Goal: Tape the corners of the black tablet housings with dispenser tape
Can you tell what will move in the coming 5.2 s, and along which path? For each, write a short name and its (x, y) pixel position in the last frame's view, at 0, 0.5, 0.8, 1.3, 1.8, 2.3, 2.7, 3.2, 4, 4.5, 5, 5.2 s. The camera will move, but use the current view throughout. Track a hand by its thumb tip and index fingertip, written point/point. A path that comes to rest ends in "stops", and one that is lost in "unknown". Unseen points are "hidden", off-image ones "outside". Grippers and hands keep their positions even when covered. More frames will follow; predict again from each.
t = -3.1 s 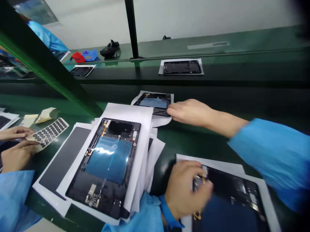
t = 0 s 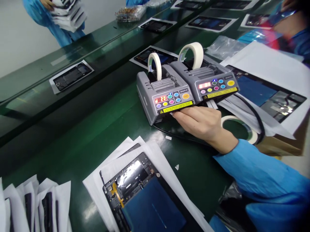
small white tape piece: (171, 114) (151, 196) (140, 208) (141, 205) (141, 204) (142, 213) (143, 205) (141, 206) (142, 213) (138, 204) (143, 208) (142, 199)
right hand: (178, 115)/(174, 116) (154, 191)/(153, 200) (140, 204)/(141, 214) (143, 202)/(144, 212) (143, 202)/(143, 212) (146, 215)/(150, 226) (142, 200)/(150, 211) (142, 204)/(146, 216) (145, 209)/(144, 221) (142, 200)/(138, 209) (146, 207)/(141, 216) (150, 192)/(140, 195)

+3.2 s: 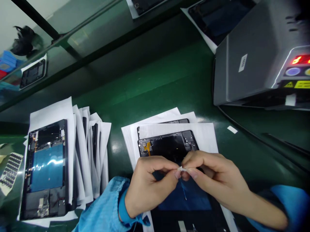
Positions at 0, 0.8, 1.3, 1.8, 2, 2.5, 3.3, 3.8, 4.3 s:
small white tape piece: (182, 169) (183, 175) (186, 167) (189, 172) (191, 165) (219, 153) (197, 154) (195, 161) (193, 161)
left hand: (182, 171)/(188, 182) (178, 173)/(184, 179) (186, 166)/(188, 173) (185, 168)/(190, 174) (186, 163)/(192, 168) (187, 163)/(193, 161) (180, 168)/(186, 151) (183, 152)/(183, 151) (182, 146)/(180, 147)
right hand: (186, 168)/(186, 179) (186, 173)/(186, 182) (193, 166)/(187, 171) (192, 173)/(189, 178) (210, 166)/(194, 161) (215, 149)/(214, 155) (199, 151)/(188, 147) (200, 157)/(187, 149) (197, 158)/(187, 149)

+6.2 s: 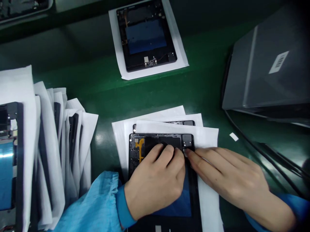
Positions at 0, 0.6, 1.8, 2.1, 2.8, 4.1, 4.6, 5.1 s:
small white tape piece: (185, 152) (188, 149) (181, 147) stops
small white tape piece: hidden hidden hidden hidden hidden (231, 177) (144, 142) (142, 142)
right hand: (196, 158)/(189, 155) (199, 155)/(191, 153) (191, 169)/(186, 151) (249, 168)/(254, 155) unknown

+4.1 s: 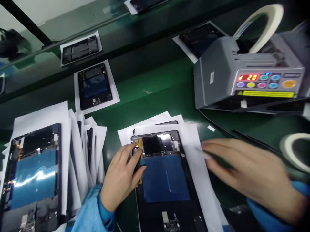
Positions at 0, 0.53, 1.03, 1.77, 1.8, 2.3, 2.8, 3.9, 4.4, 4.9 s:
black tablet housing on white sheet: (94, 87) (94, 87) (94, 87) (94, 87) (88, 96) (110, 93) (165, 177) (168, 178) stops
small white tape piece: (204, 155) (144, 143) (143, 143) (141, 144) (141, 144) (141, 144) hidden hidden hidden hidden
small white tape piece: (244, 104) (244, 104) (244, 104) (244, 104) (244, 104) (244, 104) (244, 104) (192, 142) (189, 150) (191, 152)
left hand: (142, 164)/(141, 152) (145, 164)/(143, 148) (144, 163)/(142, 149) (146, 167)/(140, 148) (147, 167)/(140, 148) (124, 166)/(135, 155) (149, 194)/(145, 167) (177, 147)/(177, 150) (181, 146)/(181, 144) (185, 148)/(185, 149)
right hand: (196, 153)/(189, 150) (144, 141)/(142, 140) (143, 141)/(141, 141) (98, 119)/(101, 115) (92, 120)/(94, 115) (110, 117)/(111, 118) (224, 205)/(215, 199) (195, 141)/(190, 138) (192, 147)/(185, 140) (194, 147)/(183, 140)

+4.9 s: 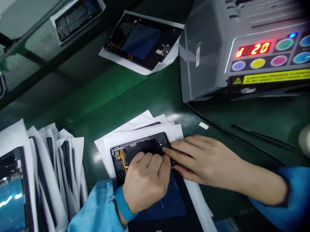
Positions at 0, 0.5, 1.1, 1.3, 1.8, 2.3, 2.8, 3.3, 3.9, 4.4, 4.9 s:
small white tape piece: (172, 167) (171, 169) (170, 171) (171, 166) (172, 164) (171, 169) (168, 175) (166, 176) (163, 151) stops
left hand: (166, 161)/(167, 161) (161, 162)/(163, 157) (163, 163)/(165, 161) (166, 163)/(167, 163) (165, 161)/(167, 160) (160, 164)/(162, 155) (153, 175)/(160, 156) (158, 162)/(158, 165) (158, 160)/(159, 164) stops
right hand: (175, 160)/(165, 150) (175, 165)/(165, 155) (177, 166)/(167, 157) (176, 162)/(167, 152) (177, 163)/(167, 151) (176, 165)/(166, 155) (172, 171)/(165, 159) (170, 173)/(166, 160) (172, 152)/(167, 150) (171, 155)/(166, 154) (173, 158)/(164, 152)

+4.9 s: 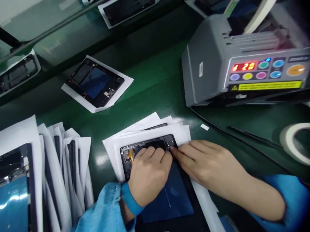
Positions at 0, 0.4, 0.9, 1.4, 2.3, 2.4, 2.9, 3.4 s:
small white tape piece: outside outside (305, 93) (158, 168) (131, 158) (131, 158) (132, 159) (133, 161)
left hand: (167, 156)/(167, 161) (163, 155)/(171, 146) (127, 192)/(127, 177) (140, 187)/(133, 166) (139, 180)/(136, 161) (139, 180)/(136, 161) (138, 182)/(136, 161) (137, 184)/(135, 164)
right hand: (182, 154)/(172, 150) (211, 176)/(202, 166) outside/(309, 96) (162, 169)/(158, 165) (135, 159)/(134, 157) (134, 159)/(135, 158) (134, 162)/(136, 158) (104, 127)/(106, 123)

